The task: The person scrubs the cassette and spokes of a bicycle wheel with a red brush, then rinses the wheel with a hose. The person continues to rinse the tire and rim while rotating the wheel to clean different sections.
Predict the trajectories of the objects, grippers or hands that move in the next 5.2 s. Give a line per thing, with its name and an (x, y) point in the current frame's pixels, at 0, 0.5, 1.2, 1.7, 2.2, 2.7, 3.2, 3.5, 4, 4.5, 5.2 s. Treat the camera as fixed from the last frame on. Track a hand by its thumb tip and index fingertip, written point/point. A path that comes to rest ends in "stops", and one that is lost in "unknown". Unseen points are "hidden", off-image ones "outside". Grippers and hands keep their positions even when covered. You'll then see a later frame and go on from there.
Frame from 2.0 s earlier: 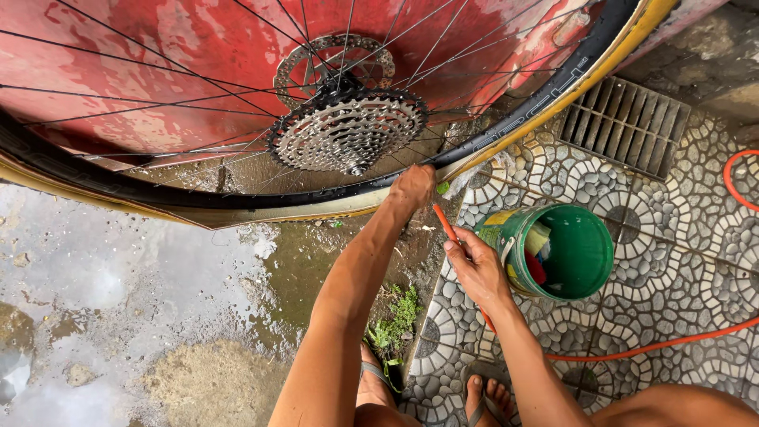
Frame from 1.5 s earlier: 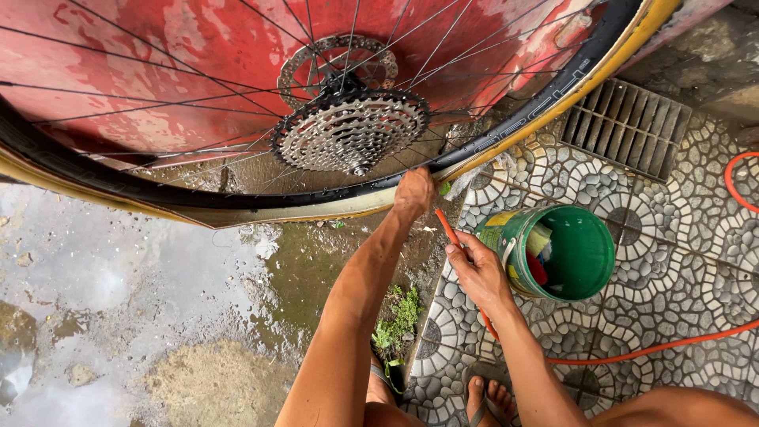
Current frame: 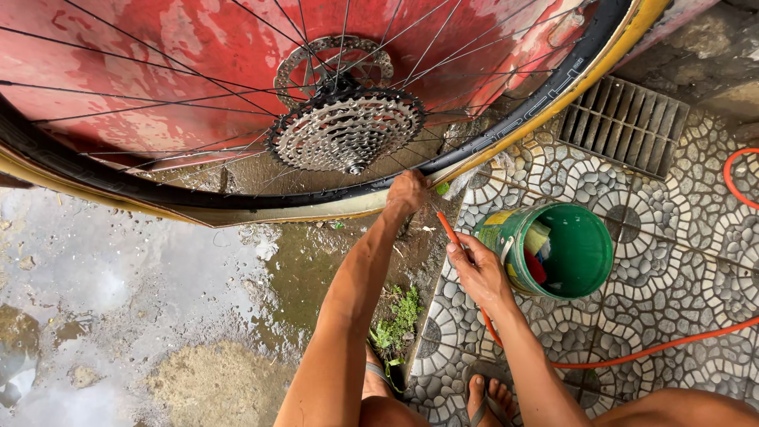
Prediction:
bicycle wheel with tan-wall tire: (340, 101) (339, 100) (340, 104) (342, 103) (344, 100) (344, 104) (354, 107) (344, 112) (359, 107) stops
orange hose: (466, 257) (464, 258) (465, 259) (464, 260) (465, 260) (451, 255) (402, 276) (403, 264) (428, 227) (441, 214) (413, 210)
left hand: (430, 181)/(420, 185) (417, 173)/(410, 182) (411, 180)/(413, 179) (412, 182)/(411, 182) (416, 186)/(412, 177) (405, 217)/(403, 222) (357, 225)/(354, 203) (356, 235)/(363, 209) (338, 249)/(342, 224) (319, 250)/(321, 233) (312, 252)/(322, 233)
right hand: (449, 246)/(449, 240) (449, 248)/(448, 242) (448, 249)/(448, 242) (448, 250)/(447, 243) (448, 249)/(448, 243) (436, 252)/(435, 243) (391, 277)/(386, 267) (392, 259)/(393, 236) (413, 220)/(409, 204) (424, 199)/(427, 196) (392, 206)/(395, 202)

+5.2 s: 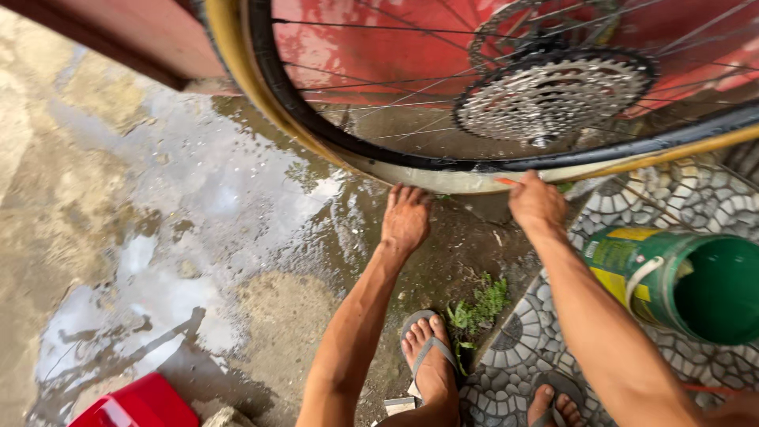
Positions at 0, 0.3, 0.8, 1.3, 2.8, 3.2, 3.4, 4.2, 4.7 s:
bicycle wheel with tan-wall tire: (543, 65) (547, 65) (547, 60) (546, 60) (541, 63) (537, 63) (534, 59) (532, 61) (525, 61)
orange hose: (531, 196) (453, 195) (458, 185) (496, 192) (488, 198) (520, 206) (447, 208) (539, 196) (545, 193)
right hand: (509, 187)/(513, 183) (445, 188)/(446, 187) (448, 182)/(449, 182) (482, 186)/(484, 189) (473, 192)/(474, 195) (505, 195)/(518, 175) (441, 200)/(441, 191) (532, 187)/(532, 182) (541, 187)/(539, 183)

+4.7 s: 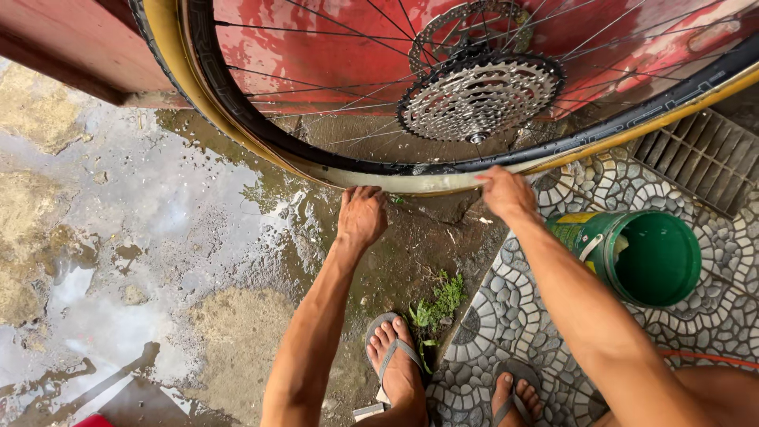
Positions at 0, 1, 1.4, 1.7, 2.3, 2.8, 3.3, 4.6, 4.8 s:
bicycle wheel with tan-wall tire: (472, 69) (481, 80) (453, 76) (462, 69) (463, 71) (465, 72) (485, 68) (482, 60) (488, 64)
orange hose: (500, 190) (506, 206) (495, 203) (511, 208) (508, 202) (472, 183) (350, 186) (372, 174) (359, 173)
left hand: (380, 200)/(386, 189) (415, 12)/(384, 45) outside outside (408, 180)/(382, 201) (332, 173)/(317, 159) (334, 179)/(318, 156) (328, 184)/(323, 164) (326, 176)/(317, 157)
right hand: (496, 185)/(494, 182) (499, 198)/(499, 190) (489, 193)/(486, 193) (500, 192)/(499, 195) (503, 198)/(503, 177) (466, 180)/(465, 173) (336, 172)/(335, 168) (353, 169)/(348, 169) (346, 169)/(340, 168)

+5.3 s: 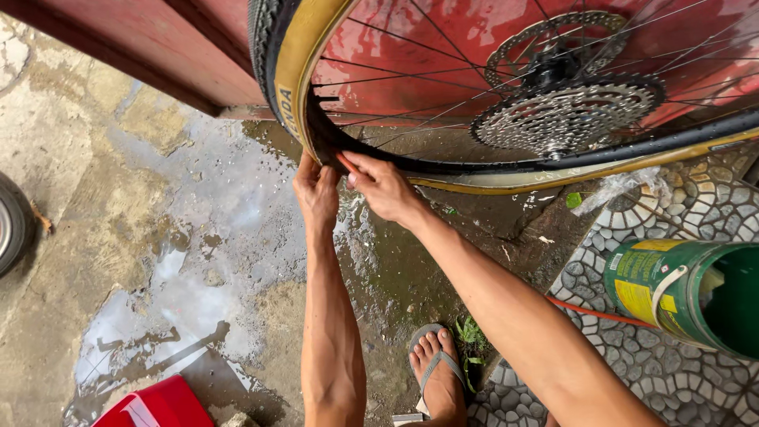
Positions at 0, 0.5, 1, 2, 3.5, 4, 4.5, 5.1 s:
orange hose: (370, 180) (393, 184) (396, 188) (410, 207) (419, 212) (405, 217) (406, 222) (410, 194)
left hand: (329, 167)/(322, 140) (333, 168)/(321, 134) (330, 159)/(319, 138) (332, 156)/(329, 167) (320, 171)/(323, 182) (319, 149)/(336, 138) (321, 143)/(328, 141) (298, 154)/(282, 130)
right hand: (360, 180)/(350, 162) (374, 180)/(360, 162) (383, 185)/(369, 169) (393, 202)/(381, 178) (404, 214)/(395, 186) (388, 224)/(376, 194) (393, 226)/(383, 197) (390, 202)/(380, 161)

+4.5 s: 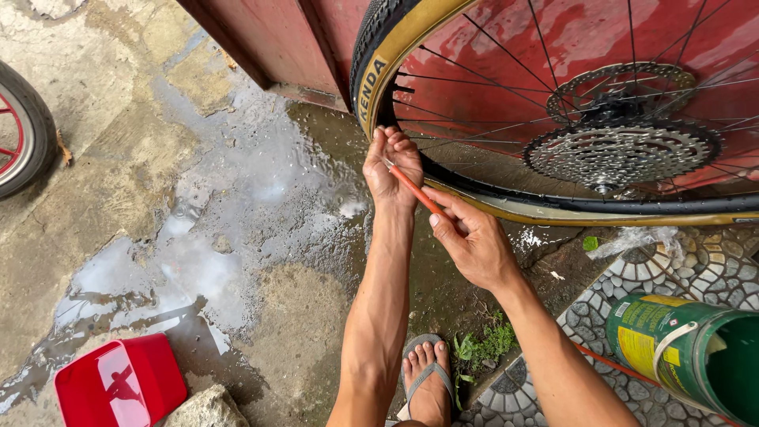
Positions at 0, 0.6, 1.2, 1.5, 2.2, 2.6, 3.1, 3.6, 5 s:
bicycle wheel with tan-wall tire: (612, 116) (612, 116) (612, 116) (612, 116) (630, 118) (630, 116) (620, 120) (622, 116) (615, 116)
orange hose: (446, 218) (467, 189) (456, 218) (464, 261) (558, 251) (474, 219) (465, 206) (469, 202) (444, 214)
left hand: (374, 131)/(382, 130) (358, 134)/(350, 107) (431, 205)/(428, 216) (435, 186)/(429, 218) (430, 196)/(425, 185) (424, 202)/(427, 187) (427, 202)/(427, 191) (428, 204)/(430, 191) (386, 153)/(391, 144)
right hand: (434, 220)/(428, 191) (448, 192)/(446, 153) (440, 212)/(439, 191) (451, 255)/(446, 239) (548, 236)/(547, 229) (464, 214)/(460, 203) (463, 205)/(456, 204) (461, 197)/(453, 197) (436, 208)/(433, 180)

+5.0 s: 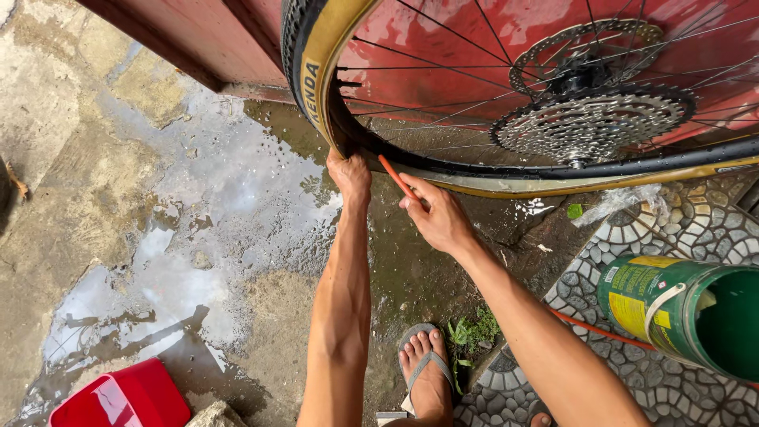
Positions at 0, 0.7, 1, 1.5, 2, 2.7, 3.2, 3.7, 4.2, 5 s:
bicycle wheel with tan-wall tire: (581, 85) (582, 84) (579, 81) (580, 82) (587, 87) (597, 82) stops
orange hose: (421, 206) (411, 207) (402, 201) (402, 214) (545, 236) (487, 257) (456, 281) (481, 305) (479, 293) (556, 256)
left hand: (354, 149)/(358, 138) (346, 145)/(355, 153) (350, 149)/(351, 153) (324, 145)/(320, 128) (368, 165)/(344, 156) (424, 196)/(438, 205) (465, 252)/(473, 268) (511, 288)/(504, 308) (498, 269)/(498, 290) (436, 208)/(428, 203)
right hand: (411, 201)/(405, 172) (398, 204)/(389, 173) (389, 204)/(379, 170) (389, 211)/(379, 179) (530, 216)/(533, 196) (477, 235)/(469, 219) (489, 223)/(480, 220) (484, 205)/(474, 211) (501, 211)/(495, 204) (556, 223)/(537, 222)

